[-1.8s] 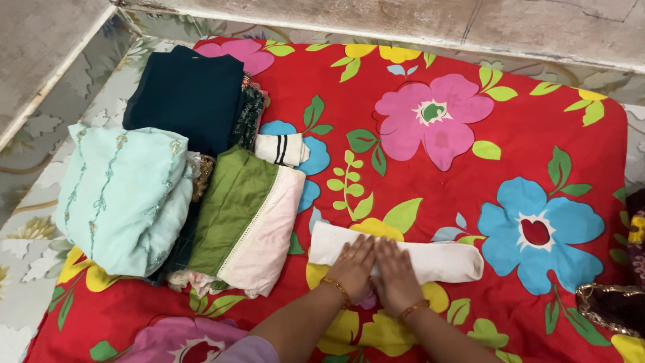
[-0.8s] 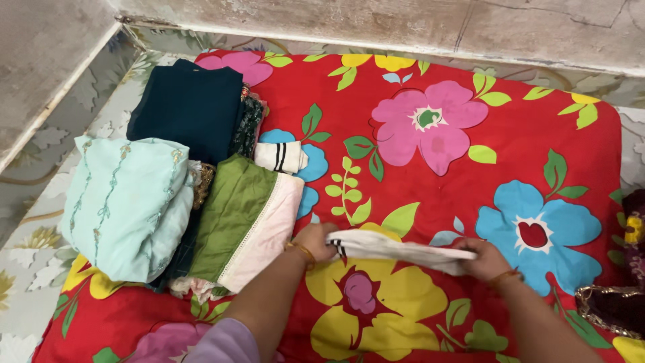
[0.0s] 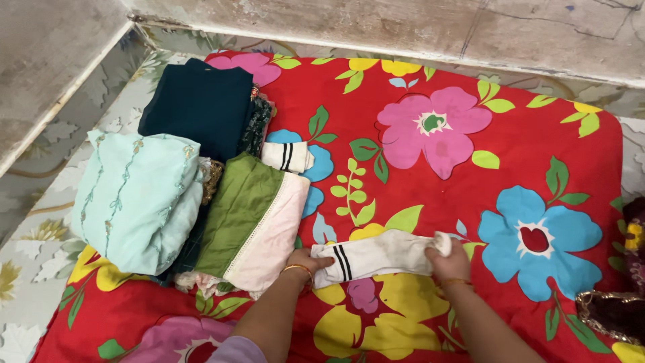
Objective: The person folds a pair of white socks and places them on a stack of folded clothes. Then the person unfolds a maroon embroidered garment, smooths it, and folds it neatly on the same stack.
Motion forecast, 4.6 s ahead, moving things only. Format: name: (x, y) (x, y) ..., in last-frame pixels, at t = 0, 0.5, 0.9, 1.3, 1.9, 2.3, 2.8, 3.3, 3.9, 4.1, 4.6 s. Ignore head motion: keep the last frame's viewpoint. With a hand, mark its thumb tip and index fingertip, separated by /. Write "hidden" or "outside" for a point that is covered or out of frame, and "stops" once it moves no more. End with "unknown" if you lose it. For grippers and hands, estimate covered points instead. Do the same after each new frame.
white sock with black stripes: (383, 253) (358, 255) (354, 256) (349, 255) (352, 260) (361, 263) (357, 253) (334, 207) (299, 137) (295, 141) (299, 153)
left hand: (332, 262)/(324, 258) (331, 261)/(332, 257) (326, 240)/(329, 258) (360, 275)/(358, 240) (354, 308)/(344, 257) (350, 279)/(339, 251) (362, 262)/(359, 248) (333, 207)/(326, 198) (277, 133)/(256, 123) (271, 140)/(261, 122) (269, 150)/(268, 132)
right hand: (427, 249)/(438, 240) (338, 264)/(347, 246) (343, 260)/(339, 248) (364, 250)/(359, 236) (356, 290)/(357, 249) (369, 272)/(384, 263) (362, 255)/(362, 248) (339, 219)/(342, 206) (321, 140)/(322, 138) (309, 148)/(317, 147) (307, 157)/(319, 152)

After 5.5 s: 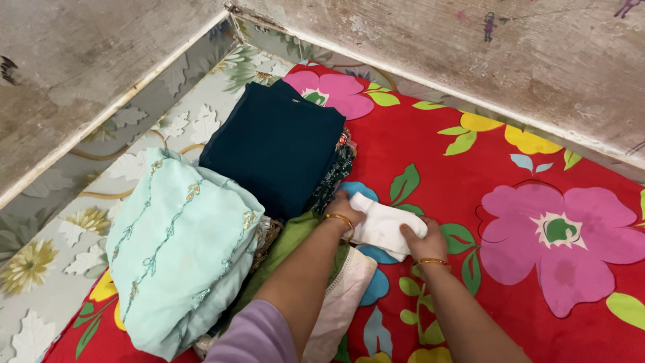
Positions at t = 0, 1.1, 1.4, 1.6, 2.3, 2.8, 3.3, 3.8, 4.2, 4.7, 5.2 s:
white sock with black stripes: (385, 225) (362, 214) (361, 218) (354, 227) stops
left hand: (363, 215)/(344, 191) (377, 286)/(358, 210) (380, 278)/(360, 210) (387, 280)/(367, 213) (458, 357)/(447, 270) outside outside outside outside outside unknown
right hand: (403, 226)/(420, 219) (365, 251)/(366, 217) (368, 251)/(369, 217) (380, 249)/(384, 216) (460, 321)/(471, 278) outside outside outside outside unknown

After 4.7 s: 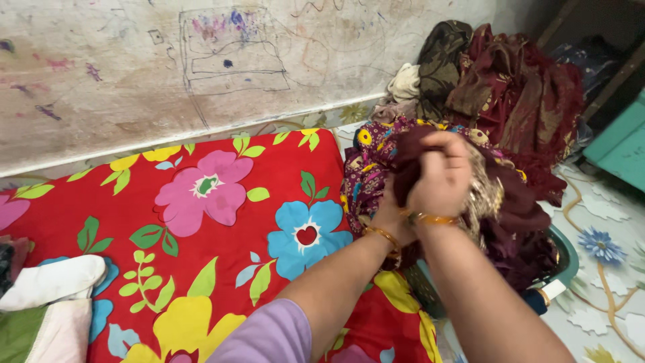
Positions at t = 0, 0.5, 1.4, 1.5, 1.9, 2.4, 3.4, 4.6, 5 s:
maroon embroidered garment: (469, 192) (322, 165) (191, 237) (178, 254) (134, 284) (189, 256) (199, 251) (180, 242) (237, 196)
purple garment with yellow and blue flowers: (388, 151) (388, 151) (388, 151) (388, 151) (388, 151) (388, 151) (368, 167) (336, 179) (336, 179)
left hand: (441, 217)/(403, 174) (287, 125)/(297, 116) (224, 217)/(203, 171) (209, 220)/(191, 181) (71, 185)/(79, 210) (92, 214)/(80, 234) (190, 314)/(192, 267) (123, 232)/(123, 218) (95, 228)/(88, 213)
right hand: (428, 157)/(427, 149) (313, 210)/(369, 142) (212, 144)/(202, 135) (186, 149)/(181, 132) (163, 250)/(146, 173) (276, 181)/(286, 164) (317, 221)/(331, 180) (238, 175)/(226, 162) (319, 183)/(315, 163)

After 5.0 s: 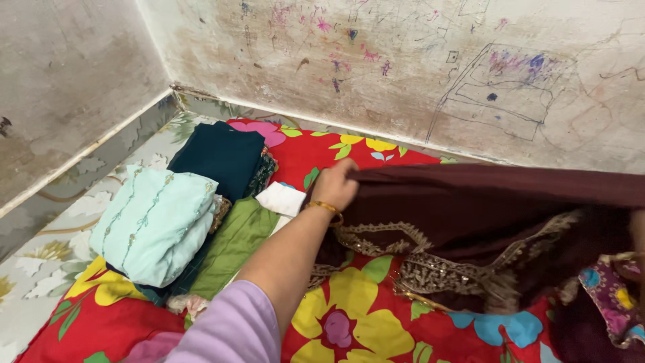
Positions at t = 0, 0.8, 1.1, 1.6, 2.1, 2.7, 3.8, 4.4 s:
maroon embroidered garment: (469, 222) (403, 250) (405, 252) (434, 189) (393, 167) (386, 199) (336, 239) (337, 236)
left hand: (355, 186)/(355, 172) (330, 252)/(324, 215) (340, 263)/(329, 227) (317, 166)/(316, 135) (271, 167)/(279, 164) (223, 152)/(211, 147) (178, 185)/(145, 183) (332, 269)/(340, 239)
right hand: (538, 252)/(544, 230) (492, 301)/(505, 265) (461, 306)/(485, 264) (556, 228)/(554, 201) (562, 261)/(550, 242) (576, 268)/(561, 251) (512, 340)/(496, 330) (487, 295)/(493, 283)

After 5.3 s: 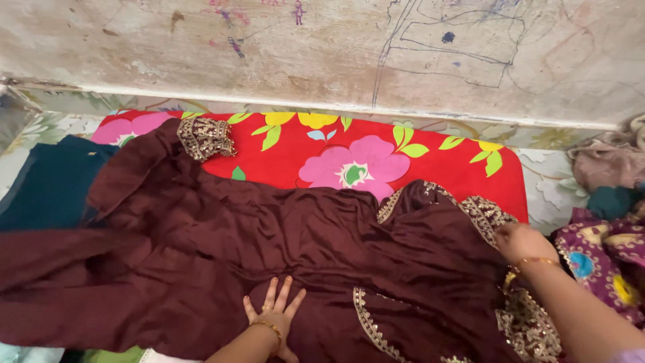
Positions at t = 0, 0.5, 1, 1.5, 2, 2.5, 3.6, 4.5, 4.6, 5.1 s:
maroon embroidered garment: (287, 257) (288, 262) (289, 260) (299, 256) (301, 259) (302, 257) (304, 249) (295, 249) (292, 251) (285, 246)
left hand: outside/(302, 292) (272, 329)/(300, 294) (260, 326)/(297, 294) (336, 218)/(341, 201) (251, 190)/(249, 190) (256, 200)/(258, 185) (241, 167)/(242, 158) (297, 355)/(309, 294) (285, 353)/(301, 298) (287, 313)/(309, 278)
right hand: (497, 236)/(499, 232) (441, 221)/(446, 200) (473, 202)/(472, 195) (425, 217)/(422, 201) (470, 243)/(467, 213) (467, 230)/(469, 218) (503, 193)/(518, 163) (378, 358)/(363, 304) outside/(366, 309) (335, 327)/(331, 273)

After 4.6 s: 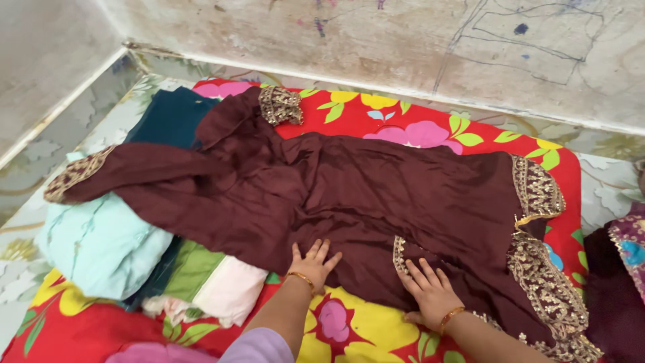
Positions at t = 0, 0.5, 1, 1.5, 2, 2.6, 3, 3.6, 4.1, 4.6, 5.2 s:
maroon embroidered garment: (341, 209) (337, 200) (334, 206) (332, 207) (332, 206) (334, 205) (325, 202) (336, 200) (282, 207) (294, 209) (301, 214)
left hand: (322, 294)/(342, 251) (330, 258)/(354, 232) (306, 248)/(332, 219) (275, 258)/(294, 220) (268, 265)/(294, 214) (251, 249)/(282, 218) (207, 218)/(233, 186) (193, 175)/(211, 166) (121, 175)/(129, 165) (322, 274)/(338, 244) (319, 311)/(348, 264)
right hand: (407, 322)/(401, 270) (372, 277)/(375, 230) (370, 263)/(384, 218) (360, 298)/(364, 248) (360, 299)/(365, 250) (393, 301)/(384, 265) (379, 311)/(374, 268) (394, 281)/(376, 255) (320, 312)/(305, 281) (493, 279)/(507, 262) (548, 326)/(597, 336)

